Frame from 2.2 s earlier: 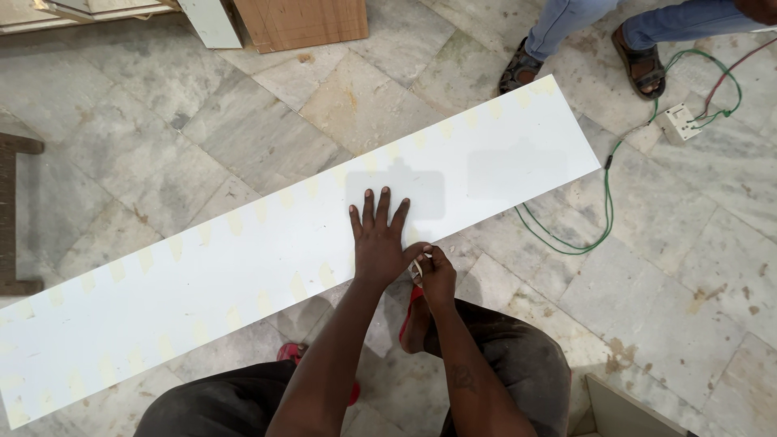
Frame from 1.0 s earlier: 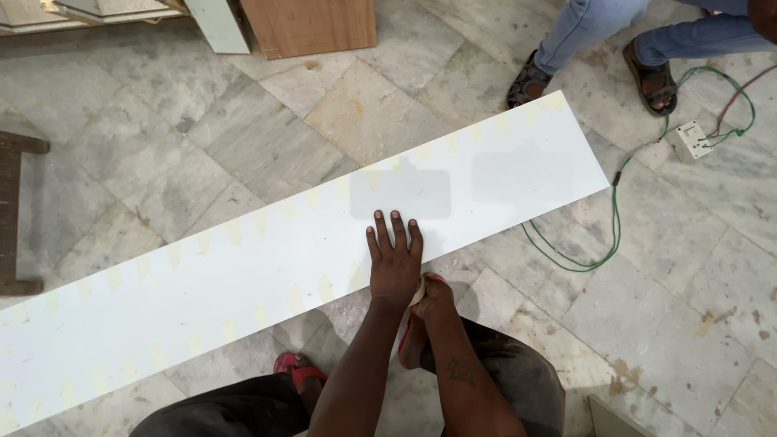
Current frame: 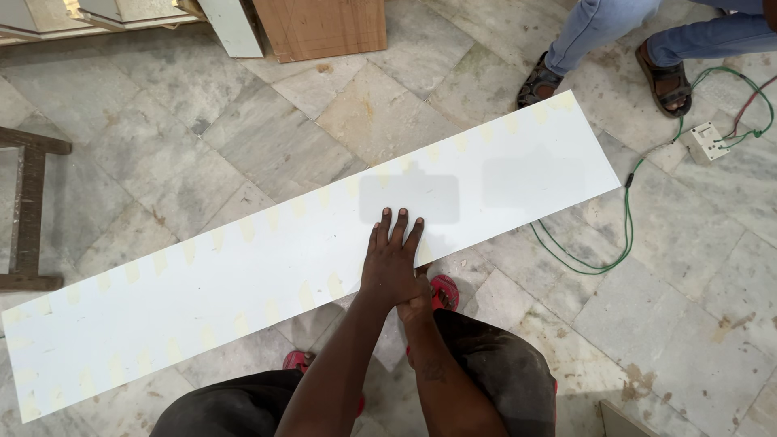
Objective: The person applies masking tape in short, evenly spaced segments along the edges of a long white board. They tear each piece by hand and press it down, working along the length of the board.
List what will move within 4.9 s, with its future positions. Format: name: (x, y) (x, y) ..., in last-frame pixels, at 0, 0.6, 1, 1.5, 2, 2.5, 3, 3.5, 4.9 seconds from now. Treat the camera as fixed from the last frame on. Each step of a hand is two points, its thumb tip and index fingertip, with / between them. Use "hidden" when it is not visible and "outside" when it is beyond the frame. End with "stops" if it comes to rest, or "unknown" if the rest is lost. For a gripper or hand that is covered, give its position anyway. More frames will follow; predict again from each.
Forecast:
left hand: (429, 270)/(419, 218) (438, 254)/(429, 234) (468, 261)/(458, 260) (453, 236)/(449, 234) (453, 235)/(448, 233) (455, 239)/(446, 222) (461, 228)/(438, 190) (459, 255)/(454, 224) (456, 270)/(460, 222)
right hand: (417, 260)/(406, 254) (462, 280)/(470, 266) (468, 284)/(481, 248) (468, 273)/(467, 264) (463, 274)/(460, 267) (461, 270)/(458, 265) (454, 263)/(453, 262) (457, 264)/(453, 259) (443, 260)/(423, 253)

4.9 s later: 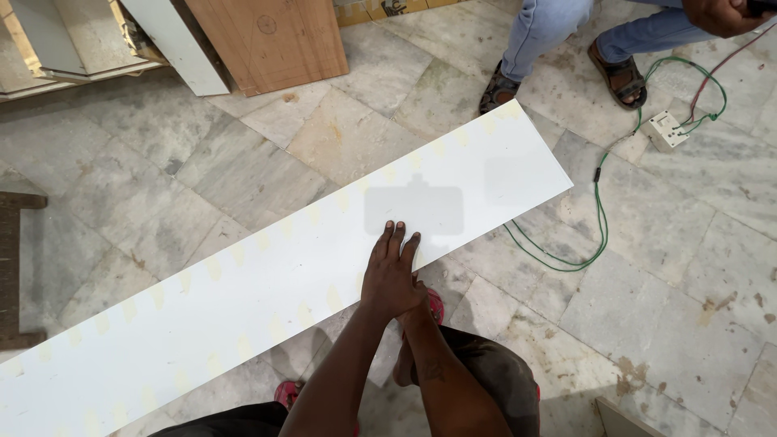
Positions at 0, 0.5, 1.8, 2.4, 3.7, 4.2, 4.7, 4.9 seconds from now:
long white laminated board: (291, 277) (291, 277) (232, 311) (210, 273) (172, 299) (186, 295) (235, 282) (238, 280)
roll of masking tape: hidden (438, 242) (179, 250) (154, 208) (374, 145) (533, 216) (545, 222) (538, 223)
left hand: (416, 282)/(414, 234) (305, 300)/(301, 304) (118, 406)/(128, 403) (71, 356)/(56, 371) (140, 297)/(99, 274) (142, 230)/(125, 221) (136, 216)/(131, 232) (136, 209)/(127, 232)
right hand: (416, 273)/(396, 268) (416, 245)/(451, 226) (174, 280)/(181, 244) (145, 236)/(155, 200) (363, 166)/(364, 114) (508, 231)/(530, 197) (527, 238)/(533, 205) (520, 242)/(523, 208)

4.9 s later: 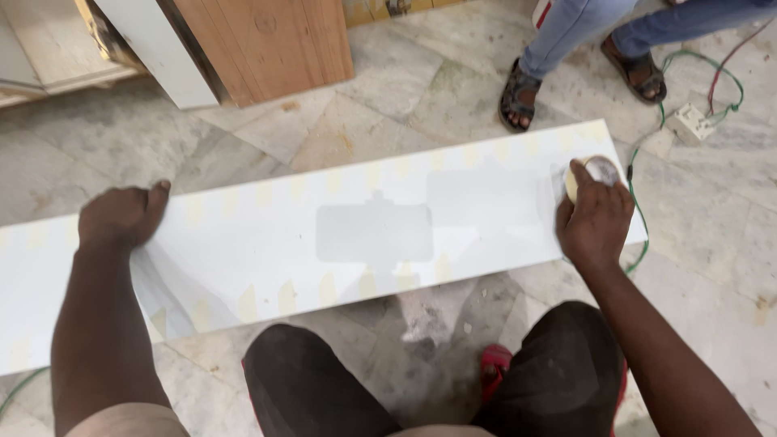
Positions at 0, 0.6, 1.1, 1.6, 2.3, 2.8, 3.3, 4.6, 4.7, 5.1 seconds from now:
long white laminated board: (279, 246) (231, 288) (257, 289) (314, 291) stops
roll of masking tape: (591, 178) (592, 170) (580, 162) (511, 302) (481, 305) (483, 329) (475, 332) (457, 311) (453, 313) (459, 318)
left hand: (162, 182)/(150, 210) (152, 216)/(144, 259) (290, 225)/(270, 186) (476, 290)/(467, 268) (475, 280)/(467, 271) (472, 264)/(463, 262) (472, 268)/(463, 260) (472, 248)/(442, 182) (477, 279)/(458, 209) (456, 286)/(470, 233)
right hand: (570, 202)/(576, 163) (582, 200)/(589, 172) (556, 181)/(572, 151) (498, 317)/(512, 270) (477, 316)/(492, 264) (484, 321)/(489, 299) (479, 316)/(465, 307) (463, 293)/(453, 297) (458, 290)/(450, 296) (462, 284)/(454, 287)

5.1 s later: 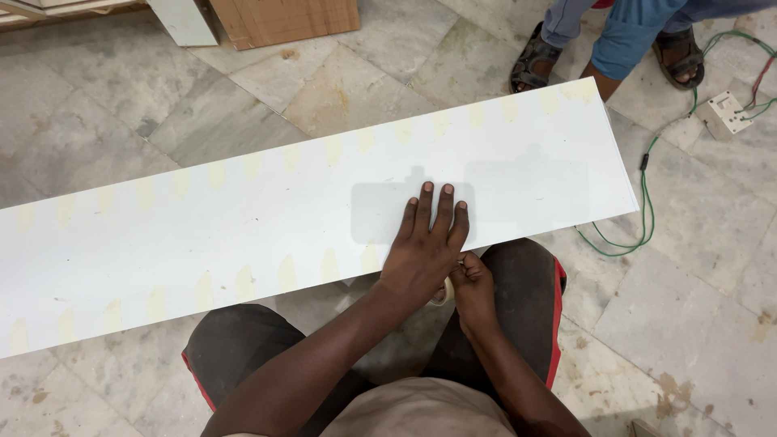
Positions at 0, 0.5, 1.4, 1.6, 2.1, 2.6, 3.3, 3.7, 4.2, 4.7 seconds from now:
roll of masking tape: (443, 291) (439, 289) (614, 224) (616, 223) (608, 221) (626, 219) (501, 293) (485, 293) (480, 293) (471, 293)
left hand: (440, 257)/(459, 202) (448, 242)/(458, 206) (409, 135)/(379, 126) (404, 134)/(375, 125) (407, 136)/(378, 125) (407, 132)/(389, 103) (507, 275)/(495, 265) (484, 214)/(472, 217) (480, 221)/(472, 217) (471, 217)/(462, 211)
right hand: (450, 258)/(441, 260) (453, 255)/(446, 254) (645, 202)/(637, 199) (650, 203)/(647, 200) (640, 201)/(637, 201) (649, 204)/(665, 196) (499, 294)/(501, 252) (488, 280)/(503, 251) (489, 280)/(479, 261) (479, 278)/(467, 267)

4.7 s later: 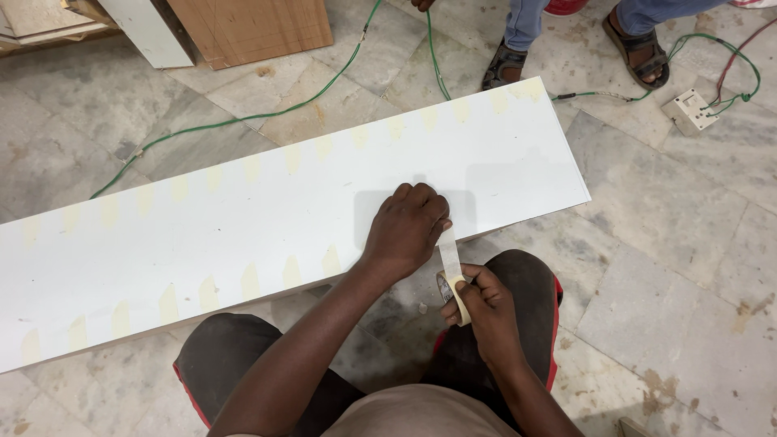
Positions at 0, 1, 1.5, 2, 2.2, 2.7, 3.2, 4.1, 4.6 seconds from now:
long white laminated board: (249, 228) (227, 257) (237, 235) (250, 234) stops
roll of masking tape: (454, 299) (506, 204) (482, 270) (457, 294) (451, 293) (448, 296) (446, 294) (435, 286) (428, 300)
left hand: (447, 223)/(438, 218) (225, 174)/(214, 207) (226, 153)/(219, 179) (422, 231)/(404, 212) (448, 236)/(434, 226) (444, 229)/(431, 224) (444, 233)/(437, 208) (438, 256)/(445, 207) (436, 256)/(444, 214)
right hand: (461, 283)/(449, 272) (473, 205)/(481, 194) (483, 251)/(480, 248) (466, 265)/(453, 270) (460, 264)/(448, 271) (455, 266)/(444, 275) (454, 269)/(442, 278) (440, 262)/(430, 266) (437, 259)/(429, 262)

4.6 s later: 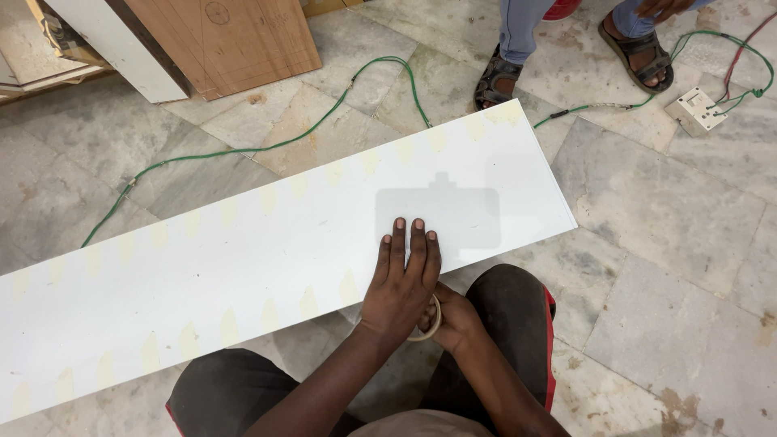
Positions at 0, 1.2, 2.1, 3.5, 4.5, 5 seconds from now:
roll of masking tape: (424, 319) (467, 298) (467, 286) (449, 308) (489, 303) (497, 278)
left hand: (424, 277)/(429, 235) (465, 279)/(457, 275) (453, 235)/(448, 233) (455, 260)/(463, 219) (493, 290)/(479, 268) (492, 232)/(486, 233)
right hand: (431, 277)/(423, 280) (453, 305)/(470, 258) (469, 283)/(467, 265) (457, 268)/(443, 264) (475, 310)/(484, 268) (502, 269)/(505, 247)

